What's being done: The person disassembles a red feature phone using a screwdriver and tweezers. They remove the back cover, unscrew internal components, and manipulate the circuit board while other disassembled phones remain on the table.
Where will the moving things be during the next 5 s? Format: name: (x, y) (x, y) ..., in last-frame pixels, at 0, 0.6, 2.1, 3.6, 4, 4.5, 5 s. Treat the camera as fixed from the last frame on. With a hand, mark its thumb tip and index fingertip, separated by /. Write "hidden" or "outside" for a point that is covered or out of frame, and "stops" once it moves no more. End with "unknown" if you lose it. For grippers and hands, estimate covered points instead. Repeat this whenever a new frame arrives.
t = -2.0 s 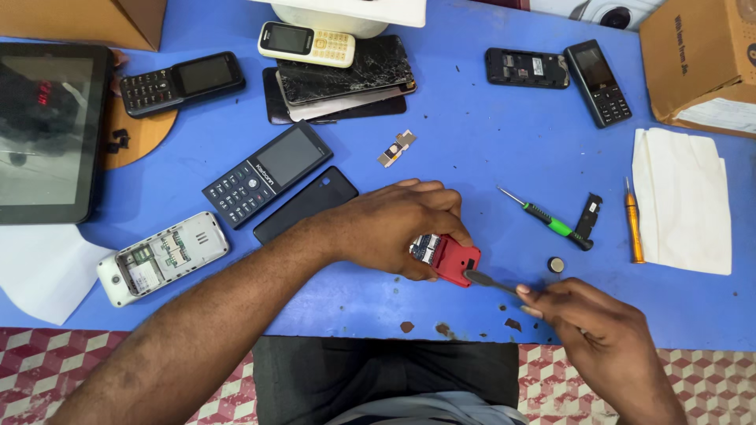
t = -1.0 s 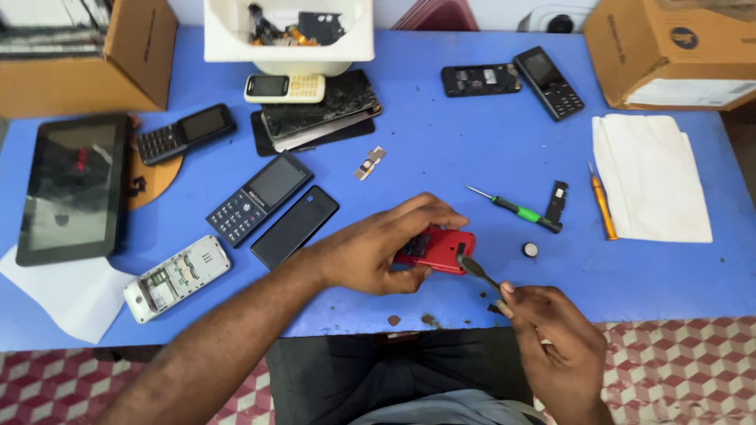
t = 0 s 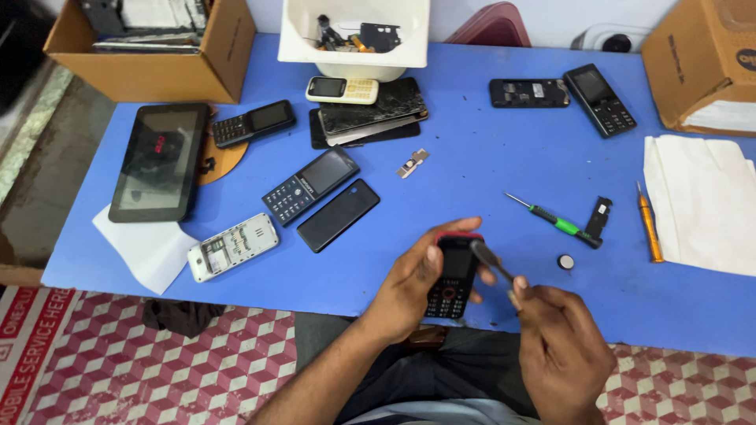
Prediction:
red feature phone: (452, 276) (423, 271) (424, 278) (463, 270) (424, 281) (424, 278) (424, 288)
black and white toothbrush: (503, 273) (472, 254) (477, 298) hidden (466, 269) (478, 281) (473, 292)
left hand: (434, 248)/(476, 224) (387, 231)/(449, 213) (399, 232)/(453, 226) (444, 227)/(475, 214) (399, 239)/(454, 228) (393, 235)/(443, 225) (396, 233)/(432, 230)
right hand: (519, 302)/(520, 286) (494, 291)/(484, 269) (494, 328)/(486, 314) (397, 273)/(386, 270) (484, 286)/(482, 285) (479, 309)/(485, 308) (493, 315)/(485, 301)

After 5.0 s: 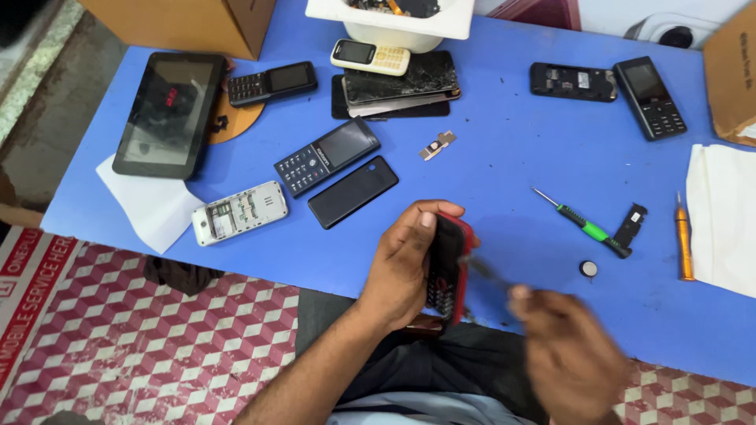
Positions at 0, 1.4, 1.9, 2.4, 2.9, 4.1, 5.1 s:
red feature phone: (449, 269) (430, 255) (433, 244) (441, 242) (431, 252) (434, 262) (441, 277)
black and white toothbrush: (499, 279) (456, 301) (456, 285) (466, 277) (464, 294) (488, 300) (487, 323)
left hand: (427, 210)/(462, 211) (388, 211)/(450, 197) (389, 207)/(429, 190) (396, 210)/(423, 201) (395, 216)/(416, 211) (421, 230)/(440, 224) (439, 222)/(464, 227)
right hand: (517, 305)/(512, 289) (480, 325)/(476, 308) (484, 314)/(478, 291) (490, 314)/(482, 289) (505, 329)/(486, 304) (525, 338)/(501, 308) (524, 339)/(496, 309)

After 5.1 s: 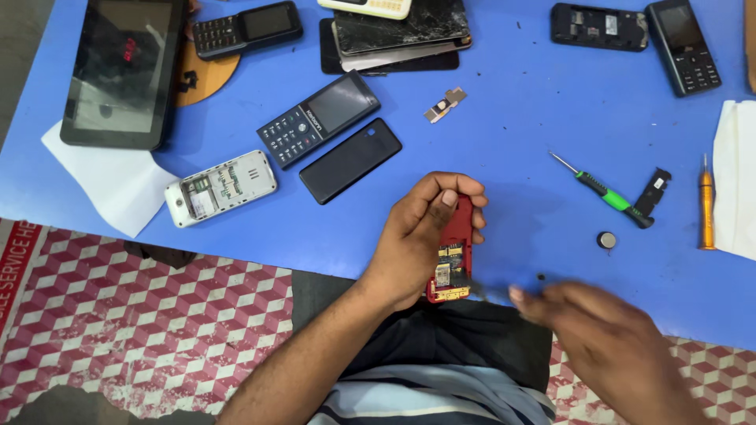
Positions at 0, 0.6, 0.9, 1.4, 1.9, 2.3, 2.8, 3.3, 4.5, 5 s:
red feature phone: (452, 250) (435, 237) (435, 234) (437, 233) (437, 244) (433, 251) (424, 257) (422, 247) (427, 313) (445, 311)
black and white toothbrush: (502, 295) (483, 302) (467, 308) (466, 310) (495, 331) (470, 319) (450, 325) (489, 328) (464, 350) (481, 301)
left hand: (450, 189)/(479, 193) (408, 179)/(442, 180) (404, 178)/(437, 175) (409, 175)/(436, 170) (406, 174)/(433, 167) (408, 177)/(437, 169) (387, 179)/(435, 191) (376, 173)/(426, 196) (422, 272)/(451, 281) (436, 244)/(491, 228)
right hand: (542, 310)/(512, 282) (510, 341)/(485, 318) (490, 324)/(484, 306) (493, 332)/(489, 316) (504, 340)/(505, 325) (478, 325)/(481, 324) (470, 330)/(464, 332) (475, 329)/(471, 320) (476, 327)/(484, 319) (495, 309)/(493, 297)

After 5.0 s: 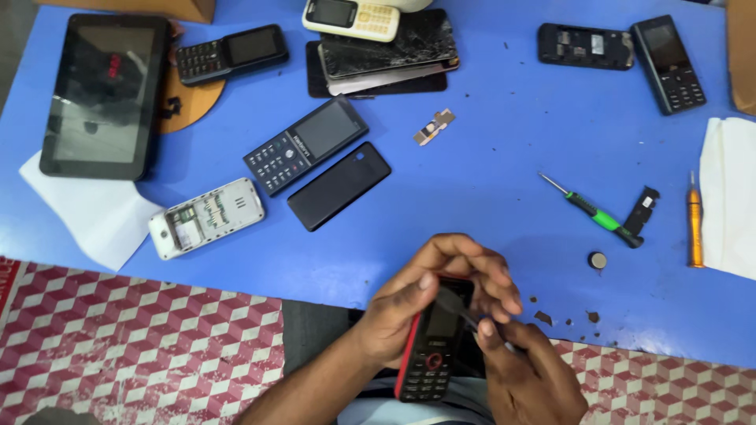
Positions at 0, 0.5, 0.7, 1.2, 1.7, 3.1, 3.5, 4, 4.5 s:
red feature phone: (435, 340) (388, 306) (385, 260) (410, 250) (408, 249) (404, 252) (411, 247) (414, 244) (417, 245)
black and white toothbrush: (470, 318) (518, 288) (502, 261) (535, 254) (547, 260) (519, 245) (590, 257) (652, 262) (673, 257)
green and black screwdriver: (595, 213) (595, 213) (595, 213) (595, 213) (602, 212) (531, 228) (624, 238) (741, 256) (714, 160)
left hand: (425, 271)/(480, 252) (358, 229)/(379, 240) (350, 218)/(356, 207) (396, 232)/(377, 213) (399, 243)/(376, 214) (385, 287)/(380, 227) (393, 276)/(386, 214) (394, 272)/(384, 210) (401, 274)/(392, 213)
right hand: (484, 329)/(482, 318) (542, 306)/(549, 285) (527, 283)/(527, 261) (592, 264)/(603, 244) (615, 237)/(619, 215) (516, 257)/(534, 239) (611, 264)/(619, 254) (694, 287)/(716, 280) (733, 180)/(726, 161)

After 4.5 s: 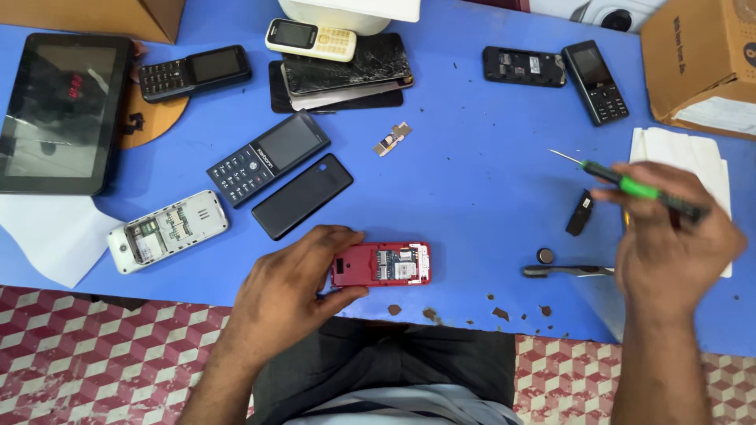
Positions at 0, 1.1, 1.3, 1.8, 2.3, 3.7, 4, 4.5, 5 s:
green and black screwdriver: (626, 183) (623, 65) (613, 64) (616, 67) (627, 67) (591, 330) (599, 342) (608, 347) (602, 363)
left hand: (366, 293)/(355, 234) (368, 287)/(353, 231) (367, 287)/(352, 233) (367, 294)/(350, 237) (376, 293)/(358, 229) (445, 328)/(459, 319) (448, 341)/(461, 328) (456, 341)/(467, 330) (458, 339)/(465, 329)
right hand: (643, 199)/(637, 183) (615, 85)/(676, 29) (607, 80)/(665, 28) (609, 86)/(667, 32) (613, 76)/(678, 37) (606, 307)/(597, 308) (589, 343)/(586, 322) (615, 354)/(603, 361) (606, 332)/(605, 332)

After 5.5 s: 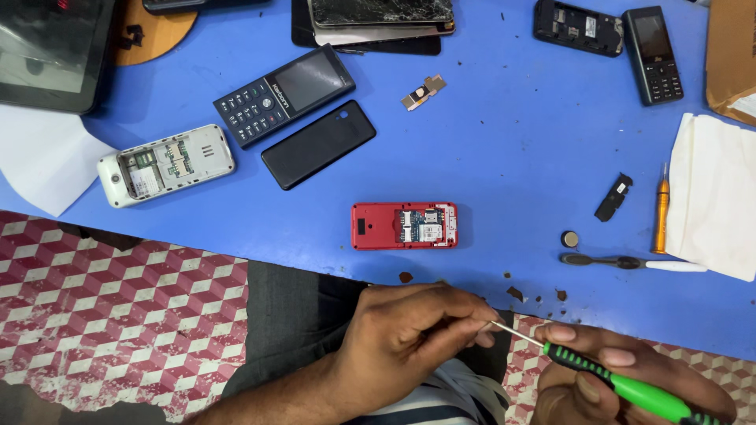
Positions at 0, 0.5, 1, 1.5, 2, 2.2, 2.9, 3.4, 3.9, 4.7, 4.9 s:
green and black screwdriver: (614, 380) (579, 380) (568, 378) (539, 369) (581, 345) (572, 313) (544, 286) (531, 282) (521, 279) (502, 270) (498, 269)
left hand: (482, 325)/(485, 311) (483, 335)/(490, 320) (466, 325)/(483, 316) (465, 343)/(473, 331) (480, 308)/(480, 291) (463, 282)/(473, 266) (447, 275)/(463, 256) (445, 271)/(459, 249) (443, 265)/(457, 233) (401, 259)/(416, 220) (404, 254)/(414, 220)
right hand: (628, 390)/(605, 355) (587, 372)/(572, 344) (564, 349)/(552, 326) (557, 334)/(547, 314) (554, 318)/(548, 299) (566, 297)/(609, 302) (531, 277)/(626, 296) (518, 275)/(599, 293) (509, 275)/(583, 295) (499, 276)/(542, 266) (500, 269)/(523, 260)

